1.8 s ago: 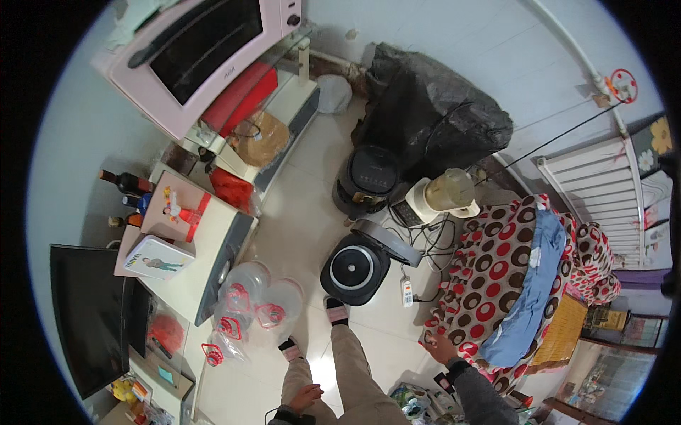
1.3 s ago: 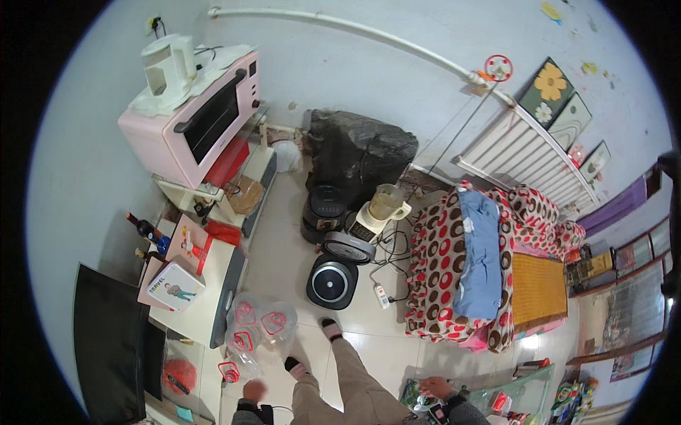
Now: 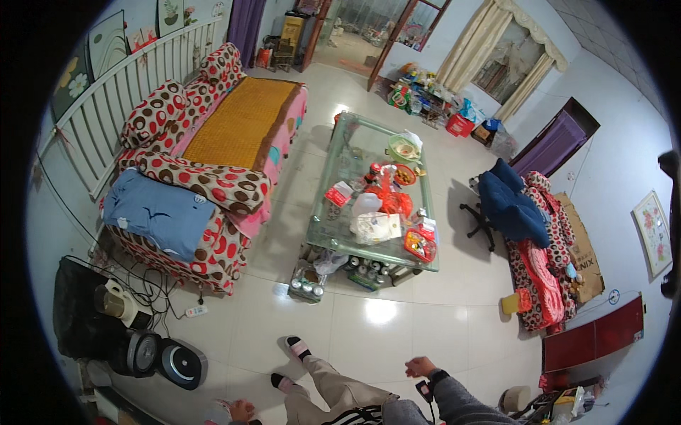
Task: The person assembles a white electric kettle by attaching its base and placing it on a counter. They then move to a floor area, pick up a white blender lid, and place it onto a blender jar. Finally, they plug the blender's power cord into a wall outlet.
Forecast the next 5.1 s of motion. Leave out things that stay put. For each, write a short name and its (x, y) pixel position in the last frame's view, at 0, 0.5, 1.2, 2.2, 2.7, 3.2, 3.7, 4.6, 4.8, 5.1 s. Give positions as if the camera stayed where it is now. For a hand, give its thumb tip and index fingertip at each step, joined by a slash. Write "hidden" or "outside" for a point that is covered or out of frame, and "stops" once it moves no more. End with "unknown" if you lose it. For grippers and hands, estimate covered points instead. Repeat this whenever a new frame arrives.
left hand: (252, 408)/(250, 408) (267, 385)/(272, 387) (381, 325)/(378, 327) (430, 282)/(426, 285) (428, 270)/(426, 272) (449, 246)/(447, 249) (450, 277)/(448, 279) (475, 233)/(473, 236) (480, 224)/(477, 228) (486, 219)/(484, 224)
right hand: (405, 362)/(407, 368) (423, 372)/(420, 377) (460, 384)/(457, 388) (486, 348)/(487, 348) (511, 288)/(511, 289) (498, 241)/(498, 244) (487, 216)/(486, 219) (417, 162)/(416, 166) (409, 162)/(407, 165) (404, 162)/(407, 164)

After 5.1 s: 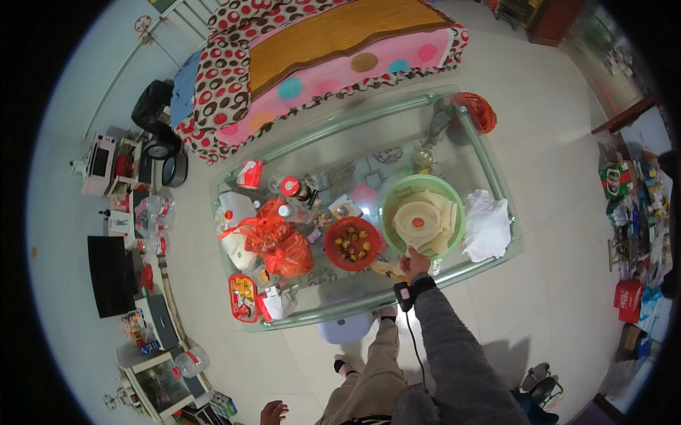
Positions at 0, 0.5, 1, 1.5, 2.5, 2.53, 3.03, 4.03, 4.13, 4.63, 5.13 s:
cream blender lid: (417, 222) (410, 224) (312, 363) (189, 404) (119, 320) (117, 315) (103, 254) (103, 156) (108, 146) (137, 109) (151, 105)
left hand: (278, 405)/(280, 402) (285, 411)/(288, 408) (265, 400)/(269, 397) (220, 409)/(223, 403) (136, 323)/(139, 317) (133, 318)/(137, 311) (115, 258)/(119, 252) (114, 166)/(119, 162) (117, 163)/(121, 161) (123, 158)/(127, 160) (137, 153)/(140, 154)
right hand: (410, 245)/(409, 253) (415, 246)/(411, 253) (355, 363)/(354, 367) (221, 395)/(229, 398) (146, 305)/(150, 316) (143, 301)/(147, 311) (127, 250)/(132, 256) (116, 157)/(117, 161) (120, 148)/(121, 151) (148, 118)/(151, 117) (161, 113)/(165, 109)

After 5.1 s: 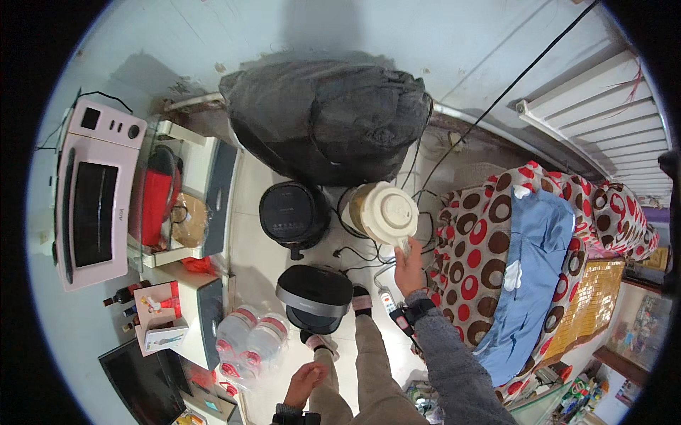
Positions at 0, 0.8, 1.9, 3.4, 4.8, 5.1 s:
cream blender lid: (390, 214) (378, 210) stops
left hand: (316, 370)/(320, 365) (333, 277)/(331, 263) (369, 243)/(378, 216) (372, 244)/(379, 218) (390, 246)/(383, 217) (394, 245)/(385, 216)
right hand: (398, 250)/(408, 239) (383, 245)/(394, 233) (380, 245)/(391, 233) (379, 248)/(393, 235) (403, 240)/(408, 222) (404, 237)/(409, 222)

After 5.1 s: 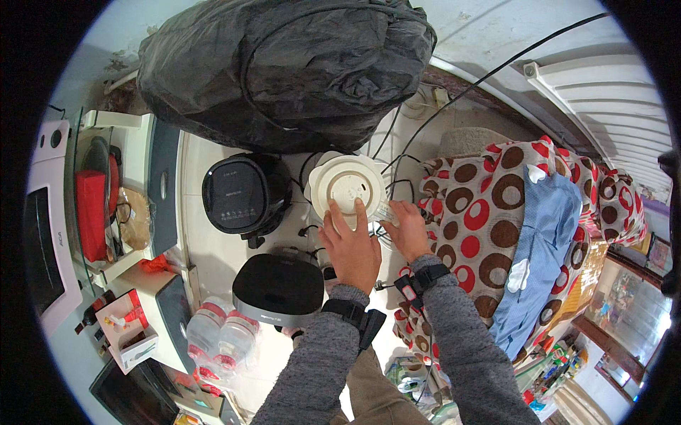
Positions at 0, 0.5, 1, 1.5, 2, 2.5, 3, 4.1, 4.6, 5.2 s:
left hand: (371, 238)/(358, 202) (361, 249)/(346, 212) (299, 373)/(299, 368) (325, 395)/(324, 395) (327, 393)/(327, 395) (323, 393)/(323, 395) (314, 391)/(313, 391) (245, 383)/(244, 378) (297, 409)/(296, 399) (319, 406)/(321, 402)
right hand: (384, 223)/(390, 204) (382, 222)/(392, 203) (361, 178)/(378, 167) (381, 197)/(364, 170) (371, 183)/(365, 162) (371, 199)/(349, 181) (372, 243)/(358, 215) outside outside outside

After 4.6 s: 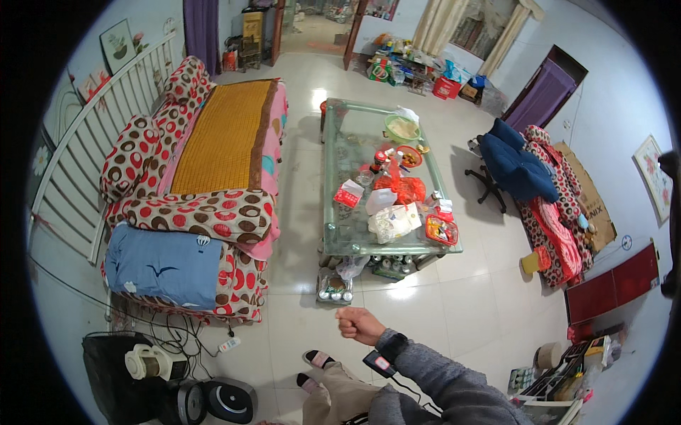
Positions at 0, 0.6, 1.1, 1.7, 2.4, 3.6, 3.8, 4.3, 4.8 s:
left hand: (261, 423)/(263, 420) (288, 401)/(287, 399) (369, 346)/(367, 348) (426, 273)/(426, 277) (452, 248)/(451, 251) (495, 249)/(494, 251) (512, 235)/(509, 242) (533, 230)/(531, 237) (529, 221)/(528, 227)
right hand: (337, 313)/(337, 320) (462, 342)/(455, 345) (514, 330)/(511, 331) (552, 324)/(551, 323) (542, 233)/(541, 234) (457, 149)/(456, 151) (436, 145)/(434, 148) (414, 148)/(409, 145) (420, 149)/(420, 150)

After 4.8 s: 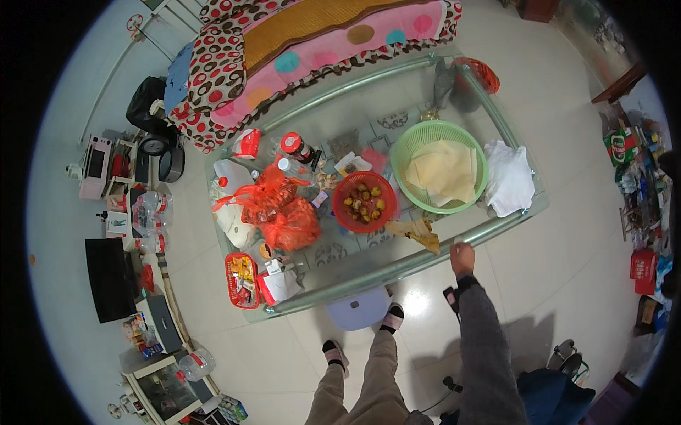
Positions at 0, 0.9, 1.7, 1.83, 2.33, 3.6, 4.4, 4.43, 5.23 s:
small crumpled white tissue: (459, 240) hidden hidden hidden hidden hidden hidden hidden (144, 106)
left hand: outside (234, 388)/(238, 386) (202, 386)/(206, 383) (200, 375)/(205, 374) (155, 310)/(159, 310) (129, 200)/(132, 200) (131, 192)/(133, 193) (131, 191)/(134, 192) (152, 186)/(151, 186)
right hand: (448, 247)/(452, 249) (394, 387)/(398, 389) (244, 310)/(251, 314) (240, 305)/(246, 309) (206, 281)/(212, 286) (172, 172)/(176, 174) (154, 124)/(158, 123) (153, 125)/(157, 124) (152, 108)/(152, 106)

